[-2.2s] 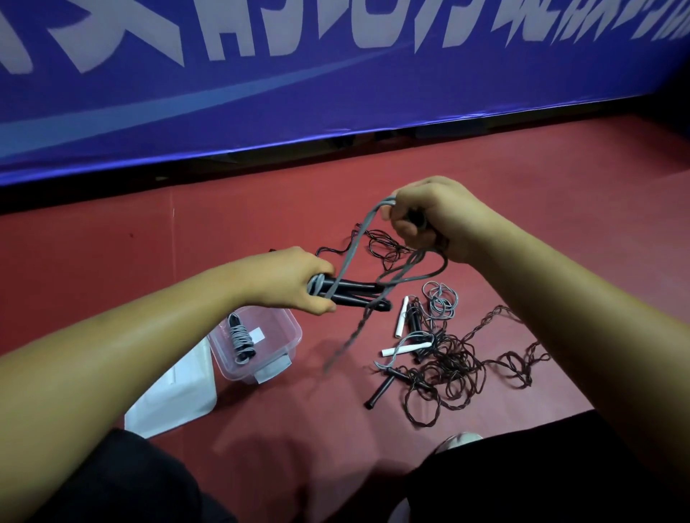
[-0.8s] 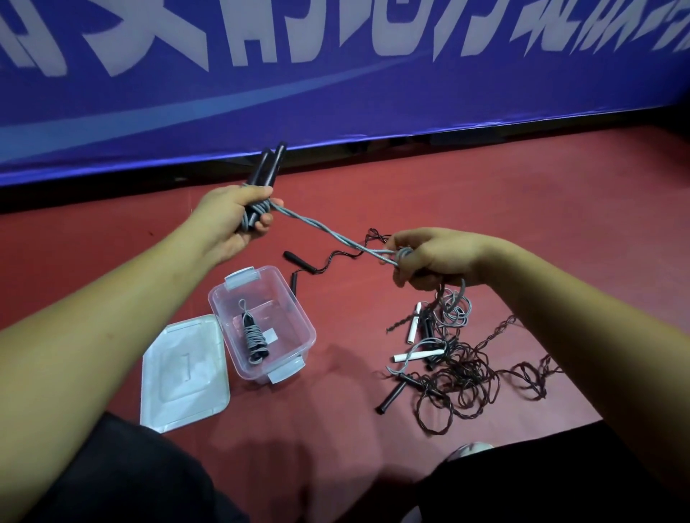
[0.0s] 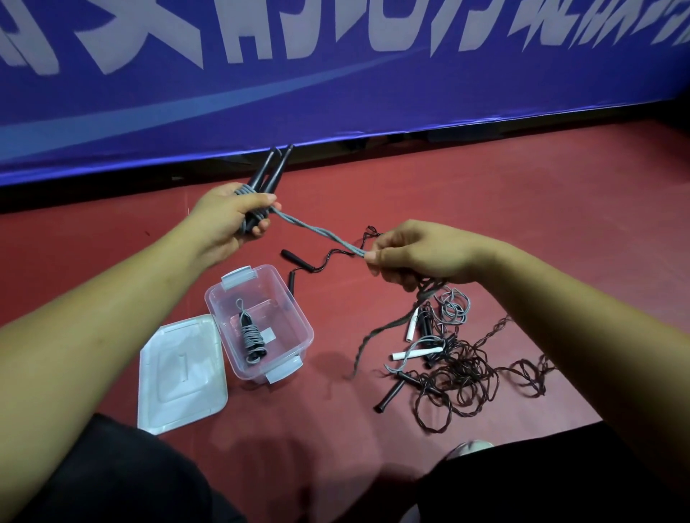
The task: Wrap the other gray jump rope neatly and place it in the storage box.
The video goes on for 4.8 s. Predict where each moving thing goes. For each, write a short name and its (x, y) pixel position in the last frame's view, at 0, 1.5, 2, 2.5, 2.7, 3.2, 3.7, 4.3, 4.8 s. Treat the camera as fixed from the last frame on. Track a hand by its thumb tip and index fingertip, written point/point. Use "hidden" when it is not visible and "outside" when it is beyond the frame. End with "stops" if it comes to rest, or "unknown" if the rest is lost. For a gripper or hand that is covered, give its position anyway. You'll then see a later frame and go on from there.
gray jump rope with black handles: (259, 203) (315, 211) (278, 203) (315, 234) (339, 259) (353, 282) (309, 219) (294, 211) (347, 271)
left hand: (275, 200)/(267, 199) (332, 200)/(338, 167) (297, 195)/(286, 195) (310, 255)/(302, 238) (352, 280)/(319, 269) (359, 296)/(346, 280) (316, 186)/(323, 199) (305, 228)/(290, 213) (362, 287)/(325, 270)
right hand: (366, 256)/(378, 275) (373, 230)/(371, 254) (370, 252)/(358, 257) (372, 233)/(368, 253) (376, 217)/(386, 237) (385, 235)/(399, 249) (367, 240)/(371, 261) (369, 239)/(368, 258) (366, 227)/(371, 238)

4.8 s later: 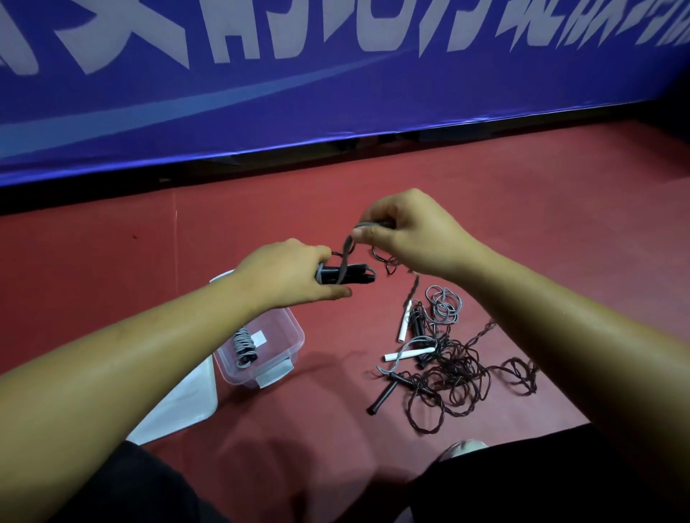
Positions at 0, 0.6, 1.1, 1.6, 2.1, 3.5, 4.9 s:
gray jump rope with black handles: (334, 274) (336, 239) (302, 223) (306, 251) (333, 287) (332, 267) (338, 268)
left hand: (350, 290)/(313, 274) (352, 248)/(355, 227) (323, 223)/(319, 218) (315, 269)/(317, 252) (341, 302)/(323, 293) (361, 281)/(334, 274) (363, 291)/(334, 271)
right hand: (352, 230)/(358, 241) (377, 243)/(381, 250) (363, 230)/(368, 254) (332, 252)/(345, 263) (351, 233)/(361, 238) (348, 235)/(354, 243) (351, 235)/(355, 246)

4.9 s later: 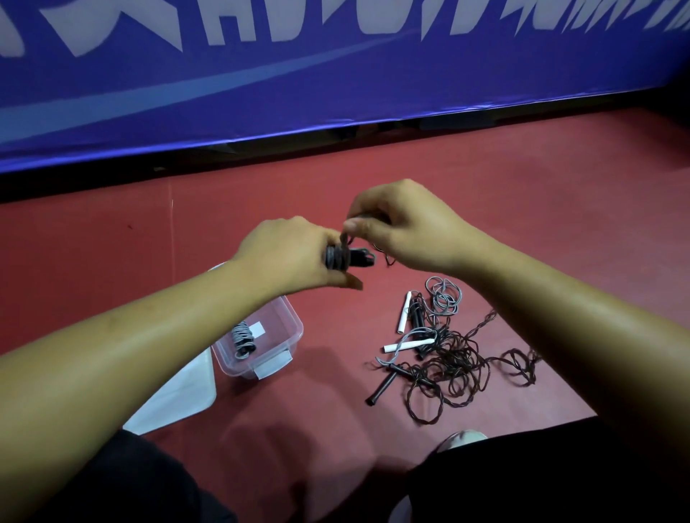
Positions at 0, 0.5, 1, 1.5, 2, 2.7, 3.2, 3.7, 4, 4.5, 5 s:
gray jump rope with black handles: (336, 258) (326, 218) (332, 248) (314, 238) (319, 246) (316, 245) (315, 245) (319, 251) (319, 252) (323, 248) (315, 247)
left hand: (362, 281)/(333, 261) (355, 225)/(363, 183) (358, 261)/(344, 242) (347, 228)/(338, 241) (345, 194)/(361, 178) (329, 187)/(355, 210) (325, 186)/(352, 210) (334, 191)/(369, 213) (339, 190)/(359, 204) (346, 188)/(337, 210) (331, 186)/(343, 203)
right hand: (350, 224)/(355, 235) (377, 205)/(394, 228) (360, 240)/(361, 246) (357, 192)/(359, 213) (366, 199)/(368, 211) (374, 173)/(359, 175) (365, 189)/(371, 187) (368, 187)/(365, 186) (368, 196)/(358, 188) (366, 188)/(362, 182) (358, 188)/(358, 175)

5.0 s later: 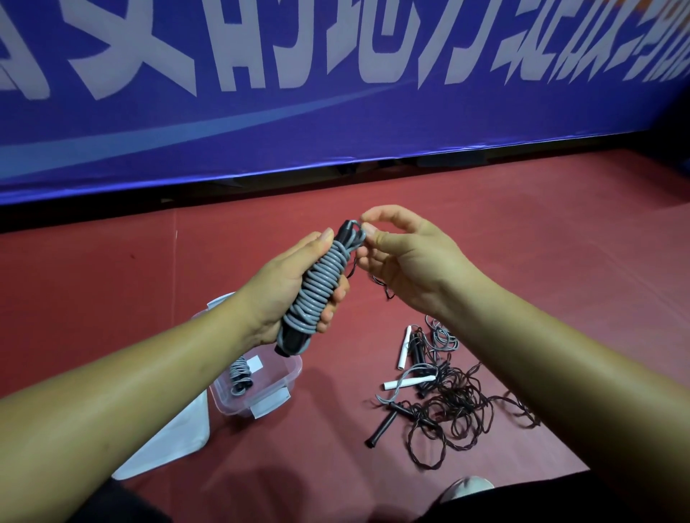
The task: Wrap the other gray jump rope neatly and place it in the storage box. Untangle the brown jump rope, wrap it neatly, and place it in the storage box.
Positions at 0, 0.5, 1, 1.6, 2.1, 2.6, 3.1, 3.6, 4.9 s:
gray jump rope with black handles: (318, 288) (315, 291) (320, 276) (243, 321) (248, 356) (268, 355) stops
brown jump rope with black handles: (433, 414) (433, 414) (433, 414) (433, 414) (433, 414) (433, 414) (433, 414) (433, 405) (399, 304)
left hand: (335, 234)/(346, 248) (343, 243)/(346, 269) (314, 290)/(330, 279) (236, 326)/(237, 315) (233, 358)/(239, 362) (250, 322)/(248, 329) (382, 409)/(378, 410) (374, 419)/(374, 406) (299, 288)/(298, 291)
right hand: (360, 234)/(361, 222) (378, 233)/(379, 236) (360, 223)/(363, 226) (245, 308)/(243, 299) (252, 346)/(255, 340) (321, 333)/(317, 324) (410, 399)/(403, 378) (410, 403)/(402, 395) (391, 256)/(385, 270)

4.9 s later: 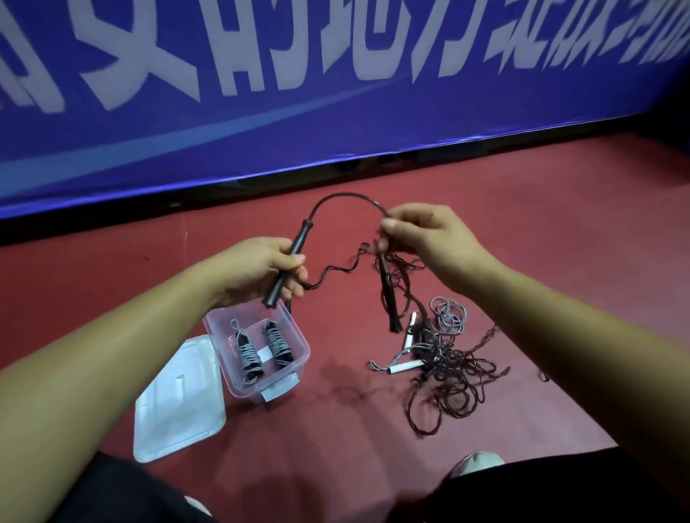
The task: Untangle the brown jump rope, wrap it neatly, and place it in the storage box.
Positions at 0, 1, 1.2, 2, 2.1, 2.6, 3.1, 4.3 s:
brown jump rope with black handles: (397, 275) (435, 305) (431, 302) (412, 289) (412, 284) (398, 287) (369, 284) (367, 297)
left hand: (302, 261)/(301, 263) (280, 203)/(279, 203) (284, 265)/(285, 269) (316, 231)/(313, 241) (299, 231)/(298, 240) (339, 280)/(354, 288) (366, 245)/(359, 264) (373, 272)/(359, 291)
right hand: (385, 225)/(380, 238) (409, 281)/(417, 292) (406, 268)/(412, 282) (391, 271)/(400, 281) (403, 273)/(413, 283) (396, 251)/(397, 269) (359, 250)/(366, 267) (367, 290)/(375, 289)

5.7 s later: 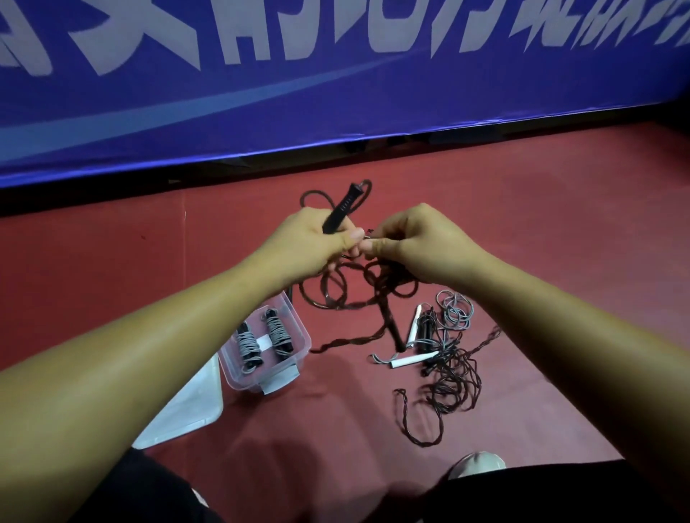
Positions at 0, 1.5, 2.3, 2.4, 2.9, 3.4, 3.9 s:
brown jump rope with black handles: (369, 278) (391, 273) (394, 283) (389, 283) (392, 259) (371, 235) (376, 243)
left hand: (362, 234)/(357, 252) (370, 235)/(357, 253) (347, 229)/(351, 233) (372, 234)/(372, 245) (359, 202)/(355, 229) (338, 204)/(332, 229) (359, 215)/(349, 237)
right hand: (363, 245)/(376, 261) (379, 259)/(379, 262) (386, 265)/(392, 269) (378, 264)/(384, 267) (383, 247)/(378, 229) (398, 238)/(393, 226) (378, 250)/(385, 251)

